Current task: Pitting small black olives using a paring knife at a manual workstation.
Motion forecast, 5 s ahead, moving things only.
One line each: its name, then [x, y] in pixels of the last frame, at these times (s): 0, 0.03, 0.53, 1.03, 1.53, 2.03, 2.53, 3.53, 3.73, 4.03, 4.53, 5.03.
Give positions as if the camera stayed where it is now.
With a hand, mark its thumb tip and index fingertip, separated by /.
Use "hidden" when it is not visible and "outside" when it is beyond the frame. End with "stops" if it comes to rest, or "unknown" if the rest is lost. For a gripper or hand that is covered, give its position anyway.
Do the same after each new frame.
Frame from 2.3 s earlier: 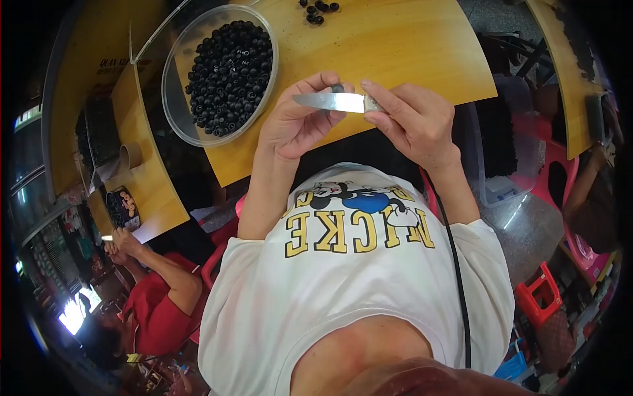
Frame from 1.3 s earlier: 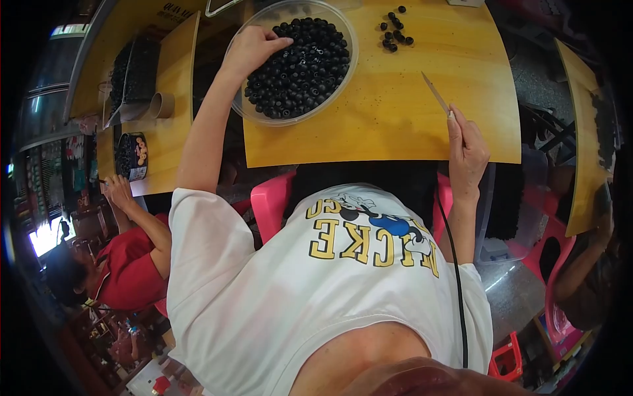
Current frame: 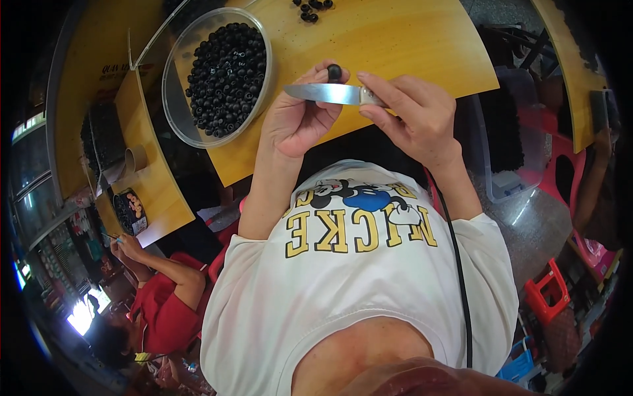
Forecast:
paring knife: [341, 94] [340, 94] [341, 88] [344, 94] [391, 45] [387, 54] [385, 56] [326, 99] [329, 96] [330, 98] [362, 53] [376, 47]
small black olive: [334, 71] [334, 73] [333, 76] [333, 82] [322, 93] hidden hidden hidden hidden hidden hidden hidden
small black olive: hidden hidden hidden hidden hidden hidden hidden [324, 82] [323, 83] [320, 86] [320, 100] [207, 78]
left hand: [316, 72]/[328, 63] [315, 73]/[329, 64] [308, 78]/[327, 67] [304, 87]/[330, 73] [305, 92]/[326, 76] [105, 13]/outside [225, 66]/[224, 55] [293, 87]/[320, 71] [295, 91]/[318, 72] [308, 98]/[306, 69] [307, 105]/[309, 79] [202, 72]/[209, 59]
right hand: [366, 108]/[366, 76] [364, 107]/[364, 76] [362, 104]/[362, 73] [365, 106]/[363, 76] [407, 63]/[403, 49] [406, 72]/[401, 59] [401, 70]/[396, 57] [353, 111]/[348, 78] [354, 109]/[350, 76] [355, 112]/[349, 78] [383, 75]/[379, 52] [397, 62]/[394, 49]

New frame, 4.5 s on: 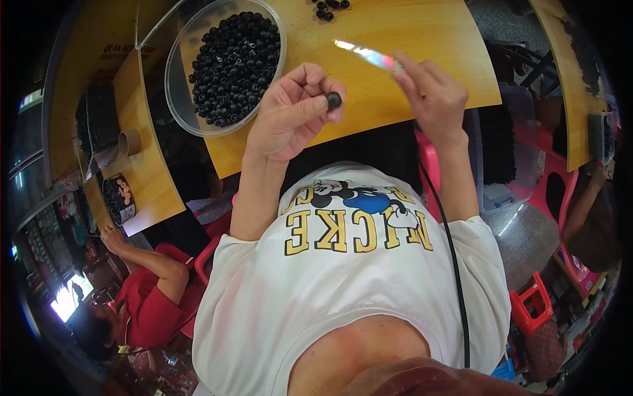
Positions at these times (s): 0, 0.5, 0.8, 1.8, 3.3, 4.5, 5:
paring knife: [376, 58] [388, 53] [387, 54] [343, 101] [383, 56] [372, 60] [372, 62]
small black olive: [333, 100] [215, 66] hidden hidden hidden hidden hidden
left hand: [320, 104]/[324, 78] [211, 59]/[219, 47] [238, 77]/[236, 69] [320, 81]/[336, 72] [246, 76]/[244, 65] [267, 82]/[259, 74] [262, 83]/[263, 77]
right hand: [394, 82]/[393, 59] [408, 71]/[406, 57] [405, 70]/[404, 58] [365, 116]/[366, 84] [403, 72]/[401, 59] [389, 76]/[390, 60] [391, 75]/[388, 62]

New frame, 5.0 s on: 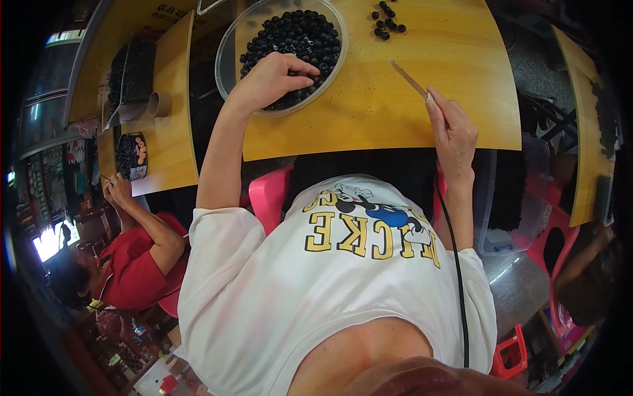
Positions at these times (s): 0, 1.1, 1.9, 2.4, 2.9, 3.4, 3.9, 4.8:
paring knife: [416, 86] [424, 84] [395, 106] [446, 85] [456, 91] [461, 93] [430, 87] [424, 96]
small black olive: hidden [381, 74] [388, 92] [383, 101] hidden hidden hidden hidden
left hand: [311, 80]/[313, 75] [370, 76]/[383, 64] [373, 85]/[385, 82] [372, 98]/[390, 90] outside [262, 87]/[258, 73] [269, 96]/[279, 80] [378, 81]/[391, 84]
right hand: [431, 102]/[431, 90] [440, 105]/[438, 91] [409, 124]/[418, 98] [456, 104]/[459, 93] [467, 113]/[465, 100] [467, 111]/[467, 99] [442, 107]/[441, 94] [439, 117]/[438, 95]

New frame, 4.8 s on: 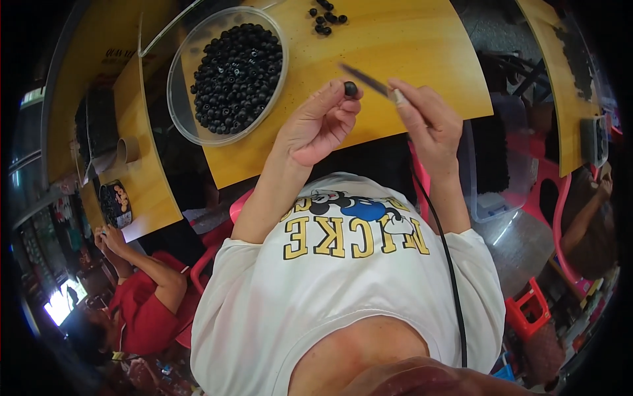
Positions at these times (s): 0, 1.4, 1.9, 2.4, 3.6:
paring knife: [377, 86] [404, 69] [388, 71] [382, 69] [347, 112]
small black olive: [350, 89] [334, 97] hidden hidden hidden
left hand: [326, 82]/[341, 82] [317, 87]/[328, 91] [214, 110]/[225, 98] [245, 114]/[243, 103] [324, 92]/[339, 84]
right hand: [397, 104]/[392, 82] [413, 87]/[415, 71] [406, 87]/[405, 75] [402, 86]/[401, 74] [368, 127]/[370, 96]

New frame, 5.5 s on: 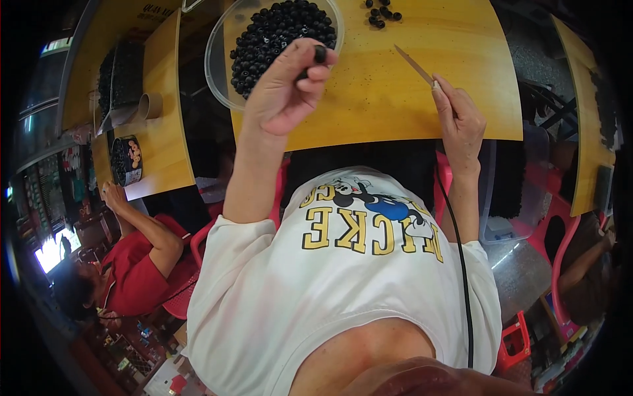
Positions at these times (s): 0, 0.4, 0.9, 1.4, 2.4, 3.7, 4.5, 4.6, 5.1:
paring knife: [420, 71] [428, 75] [425, 76] [413, 84] [387, 102] [431, 77] [428, 80] stops
small black olive: [319, 54] [380, 73] [379, 75] [384, 89] [383, 88] [252, 44] hidden hidden hidden
left hand: [297, 48]/[311, 46] [364, 58]/[389, 60] [361, 75]/[377, 64] [368, 80]/[381, 77] [365, 79]/[380, 80] [236, 23]/[253, 16] [300, 62]/[305, 49] [298, 60]/[302, 48] [373, 79]/[385, 67]

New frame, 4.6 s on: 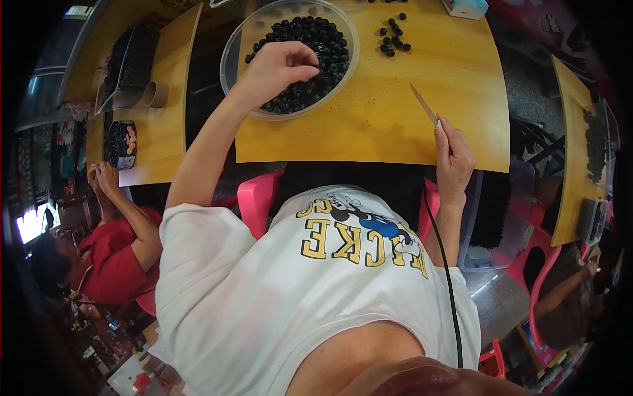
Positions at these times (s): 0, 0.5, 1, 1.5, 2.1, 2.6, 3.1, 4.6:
paring knife: [427, 109] [427, 112] [393, 130] [391, 130] [392, 132] [432, 109] [427, 109] [385, 130]
small black olive: hidden [393, 107] [394, 116] [389, 118] [389, 120] [375, 120] hidden hidden
left hand: [311, 75]/[316, 65] [379, 104]/[392, 94] [377, 111]/[388, 103] [367, 105]/[387, 106] [369, 112]/[384, 108] [362, 114]/[376, 112] [322, 86]/[325, 70] [369, 113]/[380, 106]
right hand: [440, 128]/[441, 117] [442, 131]/[445, 115] [406, 150]/[418, 123] [405, 148]/[415, 122] [404, 149]/[414, 124] [442, 129]/[444, 116] [438, 128]/[441, 116] [398, 148]/[408, 122]

